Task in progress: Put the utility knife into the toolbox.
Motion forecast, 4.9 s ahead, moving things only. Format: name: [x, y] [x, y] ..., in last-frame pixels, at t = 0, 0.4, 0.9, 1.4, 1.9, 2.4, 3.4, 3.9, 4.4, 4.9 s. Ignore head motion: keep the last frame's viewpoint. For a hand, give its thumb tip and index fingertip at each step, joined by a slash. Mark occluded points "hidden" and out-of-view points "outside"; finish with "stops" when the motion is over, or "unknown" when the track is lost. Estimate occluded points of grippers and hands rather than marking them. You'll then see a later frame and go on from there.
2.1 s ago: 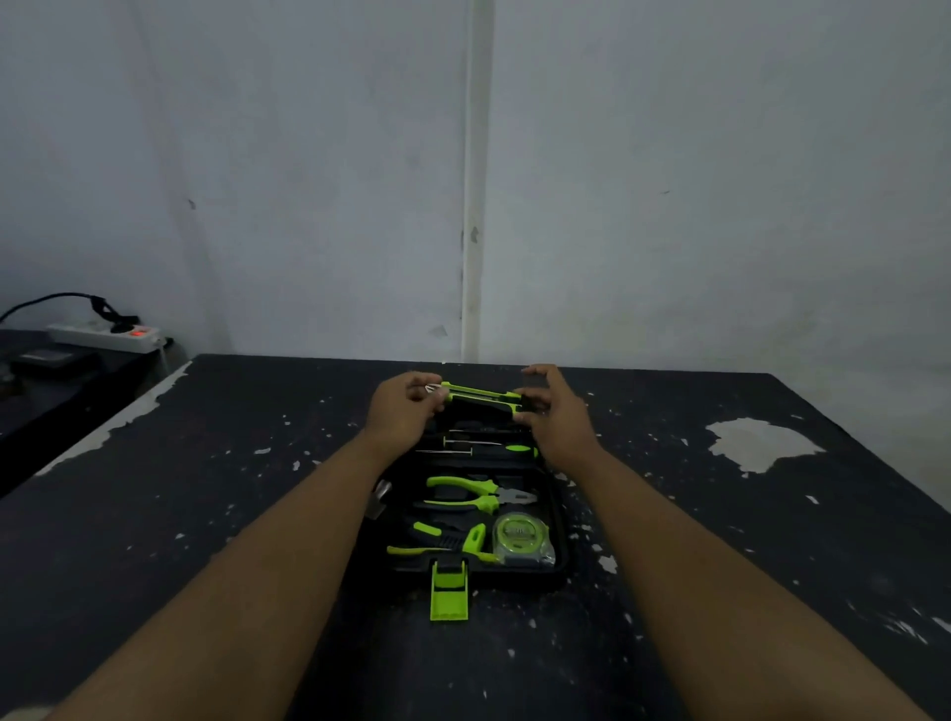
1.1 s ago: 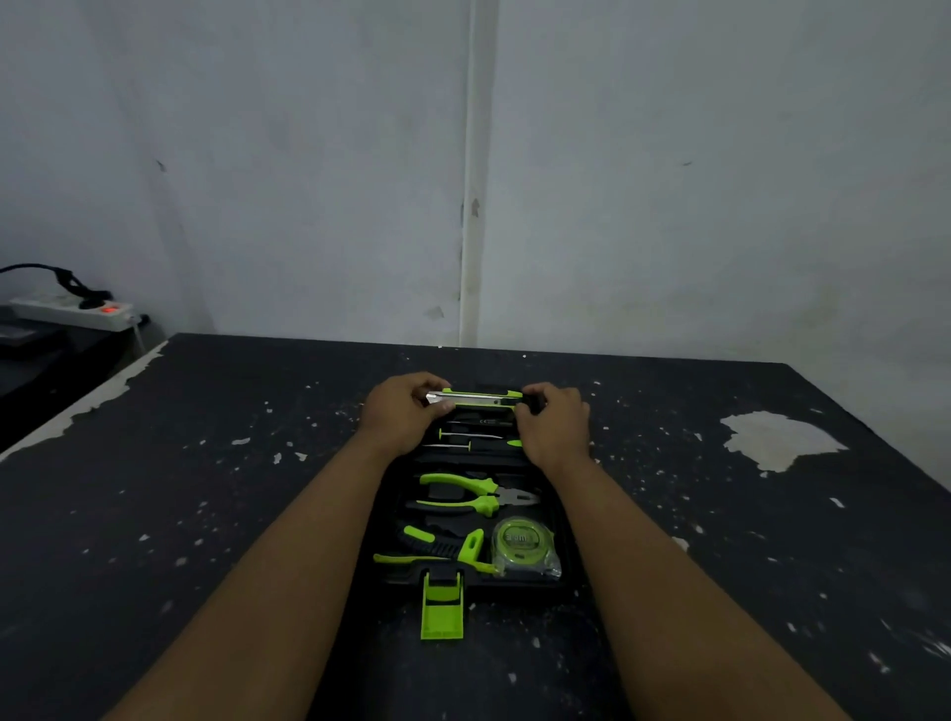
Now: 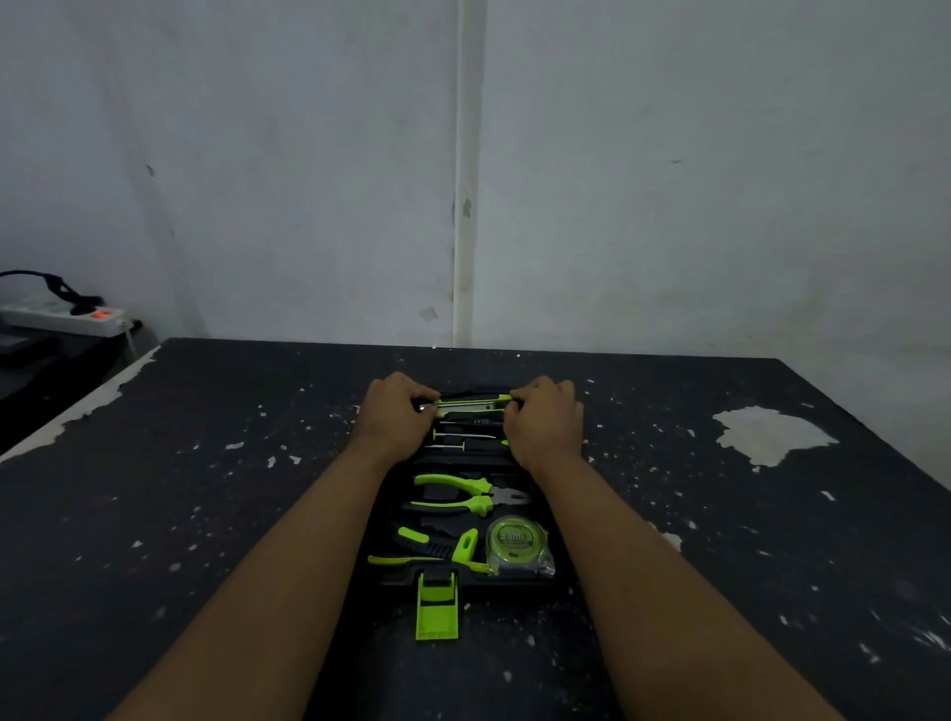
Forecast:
black toolbox with green latch: [465, 482] [465, 482] [465, 482] [465, 482] [465, 482] [465, 482] [465, 482] [465, 482] [453, 481] [448, 469]
left hand: [436, 405]/[437, 396] [434, 404]/[439, 394] [429, 405]/[440, 397] [442, 405]/[441, 399] [443, 407]/[436, 405] [444, 409]/[437, 408] [468, 419]/[433, 412] [443, 419]/[434, 407] [408, 463]/[359, 434] [415, 455]/[356, 430]
right hand: [518, 399]/[515, 398] [517, 395]/[511, 394] [516, 399]/[511, 403] [516, 400]/[507, 403] [513, 400]/[512, 406] [517, 398]/[520, 420] [488, 417]/[514, 402] [488, 414]/[506, 396] [505, 436]/[552, 399] [498, 438]/[539, 408]

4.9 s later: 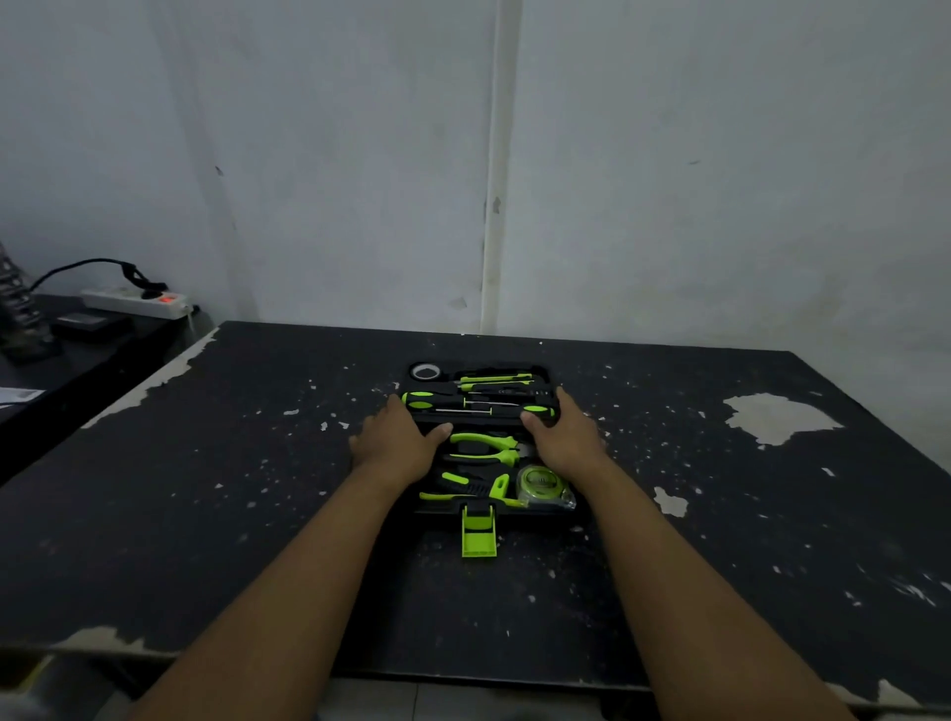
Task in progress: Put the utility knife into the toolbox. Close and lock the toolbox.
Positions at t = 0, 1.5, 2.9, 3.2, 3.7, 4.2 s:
black toolbox with green latch: [478, 437] [480, 455] [478, 465] [478, 466] [485, 460] [480, 451]
left hand: [450, 423]/[397, 402] [415, 423]/[398, 402] [441, 531]/[410, 435] [444, 528]/[409, 438] [450, 522]/[433, 444] [448, 508]/[437, 440]
right hand: [524, 411]/[560, 387] [548, 439]/[572, 415] [541, 505]/[544, 465] [539, 505]/[537, 472] [532, 509]/[541, 459] [511, 517]/[530, 465]

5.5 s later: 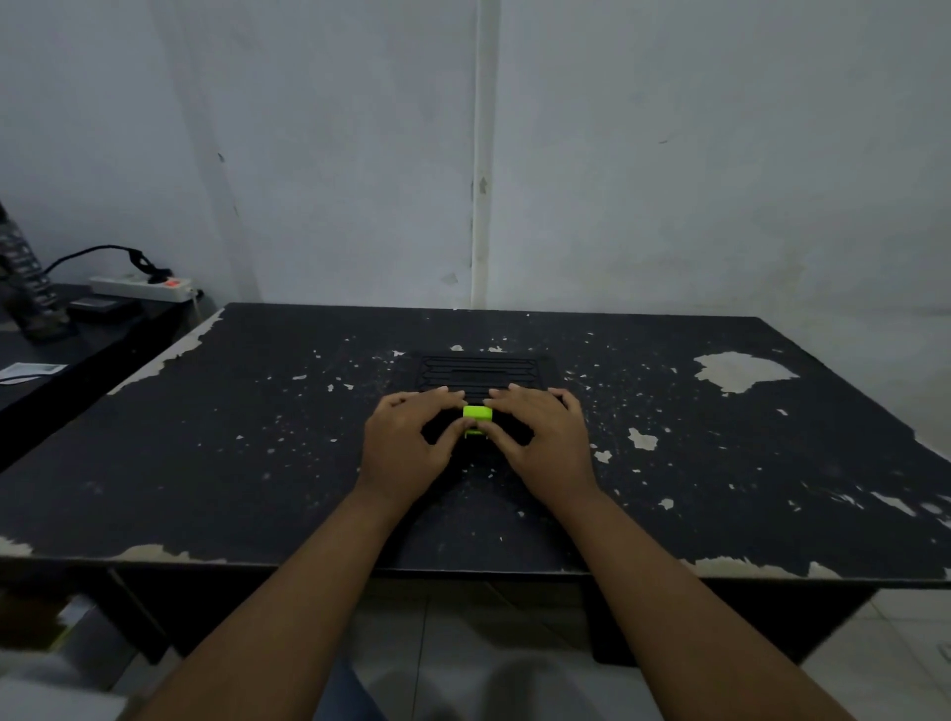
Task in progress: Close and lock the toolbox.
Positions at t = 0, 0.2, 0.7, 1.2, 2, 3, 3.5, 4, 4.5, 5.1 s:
black toolbox with green latch: [477, 394] [478, 393] [478, 394] [478, 393] [477, 395] [477, 392] [485, 381] [492, 341] [490, 326] [489, 323]
left hand: [465, 421]/[459, 399] [466, 422]/[460, 398] [468, 423]/[464, 401] [474, 430]/[470, 406] [475, 433]/[472, 413] [476, 433]/[375, 357] [475, 426]/[411, 371] [476, 385]/[427, 336] [464, 367]/[430, 325] [463, 359]/[430, 319]
right hand: [484, 422]/[490, 402] [484, 422]/[489, 399] [485, 428]/[490, 413] [486, 429]/[493, 398] [485, 439]/[485, 415] [485, 433]/[585, 349] [493, 421]/[531, 363] [501, 378]/[531, 334] [500, 359]/[525, 319] [499, 352]/[522, 313]

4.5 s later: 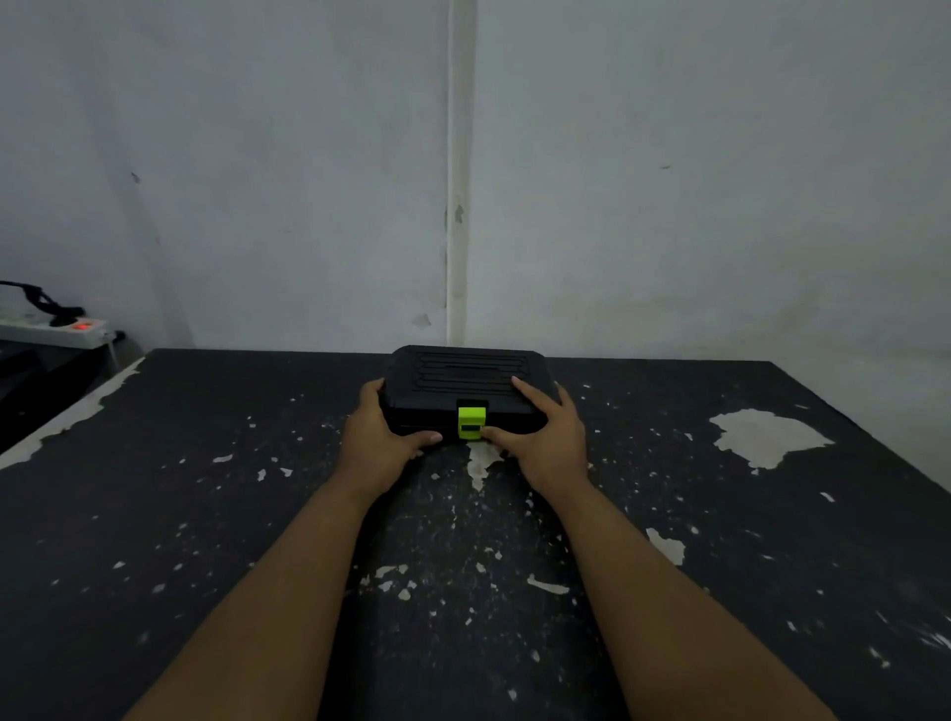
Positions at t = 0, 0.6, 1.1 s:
right hand: [481, 433]/[511, 380] [480, 422]/[507, 371] [484, 434]/[540, 361]

